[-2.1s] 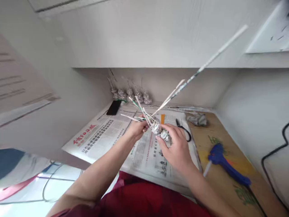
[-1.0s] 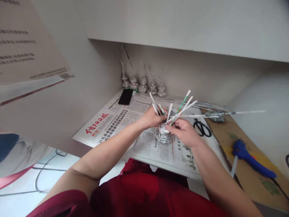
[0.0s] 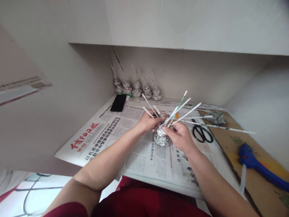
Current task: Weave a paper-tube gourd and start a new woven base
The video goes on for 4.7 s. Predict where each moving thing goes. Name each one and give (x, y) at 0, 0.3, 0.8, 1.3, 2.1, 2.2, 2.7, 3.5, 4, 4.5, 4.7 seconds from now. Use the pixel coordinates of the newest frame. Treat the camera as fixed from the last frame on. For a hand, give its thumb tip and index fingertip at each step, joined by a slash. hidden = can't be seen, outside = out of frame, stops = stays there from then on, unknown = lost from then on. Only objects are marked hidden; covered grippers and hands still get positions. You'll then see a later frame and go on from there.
woven newspaper-tube gourd with loose spokes: (162, 134) (162, 134) (162, 134) (164, 133) (163, 133) (162, 133) (165, 132) (167, 133) (168, 134) stops
left hand: (167, 118)/(166, 118) (166, 117)/(165, 117) (167, 118)/(164, 117) (166, 118)/(164, 117) (162, 124)/(161, 121) (162, 124)/(161, 121) (162, 122)/(161, 120) (166, 123)/(163, 122) (165, 124)/(164, 123) (169, 124)/(168, 123) (169, 124)/(168, 124)
right hand: (163, 127)/(163, 128) (166, 124)/(163, 123) (167, 124)/(167, 122) (165, 124)/(167, 121) (163, 125)/(167, 123) (163, 124)/(167, 123) (170, 120)/(169, 121) (169, 123)/(168, 121) (170, 123)/(169, 121) (174, 121)/(176, 121) (176, 119)/(177, 119)

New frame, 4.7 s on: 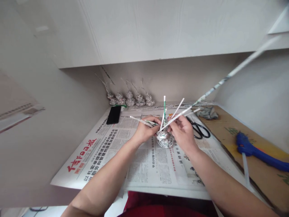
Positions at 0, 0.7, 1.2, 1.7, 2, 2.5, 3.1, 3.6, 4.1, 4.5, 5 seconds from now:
woven newspaper-tube gourd with loose spokes: (164, 137) (164, 138) (164, 138) (164, 136) (165, 137) (163, 137) (162, 134) (158, 130) (161, 132) (162, 135) (163, 134)
left hand: (163, 127)/(162, 126) (160, 129)/(164, 131) (161, 128)/(160, 122) (160, 128)/(158, 128) (160, 129)/(159, 129) (159, 128)/(160, 126) (158, 126)/(160, 125) (151, 121)/(152, 120) (155, 124)/(158, 123) (158, 125)/(160, 124) (158, 125)/(162, 125)
right hand: (168, 120)/(169, 120) (165, 125)/(164, 123) (164, 125)/(163, 125) (164, 125)/(167, 124) (163, 124)/(167, 126) (167, 129)/(165, 129) (165, 130)/(164, 127) (167, 127)/(163, 126) (165, 124)/(163, 122) (167, 124)/(166, 124) (168, 124)/(166, 122)

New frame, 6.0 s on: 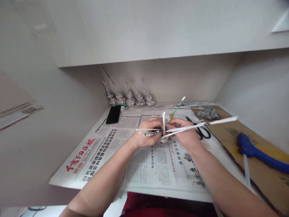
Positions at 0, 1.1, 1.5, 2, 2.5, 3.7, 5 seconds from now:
left hand: (161, 133)/(165, 132) (161, 127)/(160, 125) (154, 135)/(160, 125) (158, 131)/(157, 128) (160, 127)/(159, 118) (157, 126)/(155, 124) (159, 125)/(161, 124)

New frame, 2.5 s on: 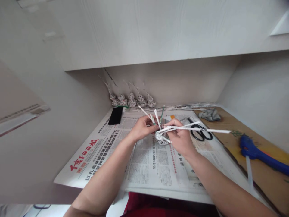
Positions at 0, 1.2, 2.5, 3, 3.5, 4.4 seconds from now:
left hand: (161, 128)/(160, 119) (159, 127)/(156, 125) (161, 126)/(162, 125) (158, 125)/(160, 123) (158, 126)/(161, 123) (163, 129)/(165, 129)

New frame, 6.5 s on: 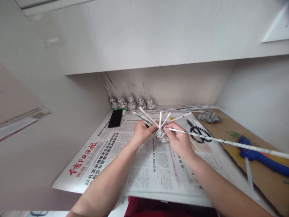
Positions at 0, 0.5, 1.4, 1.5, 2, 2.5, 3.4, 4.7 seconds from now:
left hand: (159, 127)/(158, 127) (161, 127)/(157, 128) (159, 129)/(158, 130) (160, 130)/(158, 130) (162, 129)/(160, 128) (158, 128)/(160, 126) (163, 139)/(163, 128) (165, 135)/(163, 131)
right hand: (165, 128)/(163, 129) (165, 125)/(164, 127) (166, 129)/(164, 130) (166, 128)/(165, 129) (166, 125)/(166, 123) (164, 130)/(163, 127) (167, 128)/(167, 128) (165, 129)/(168, 133)

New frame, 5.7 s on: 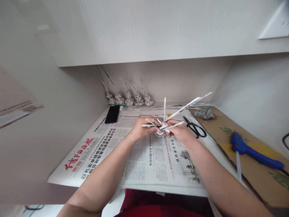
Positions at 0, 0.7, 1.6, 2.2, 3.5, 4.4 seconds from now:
left hand: (163, 131)/(161, 126) (162, 131)/(161, 126) (160, 126)/(160, 123) (160, 125)/(160, 123) (161, 126)/(160, 123) (165, 130)/(164, 128)
right hand: (163, 126)/(168, 130) (162, 127)/(164, 128) (165, 125)/(161, 122) (166, 124)/(161, 126) (167, 126)/(160, 128) (167, 136)/(165, 139)

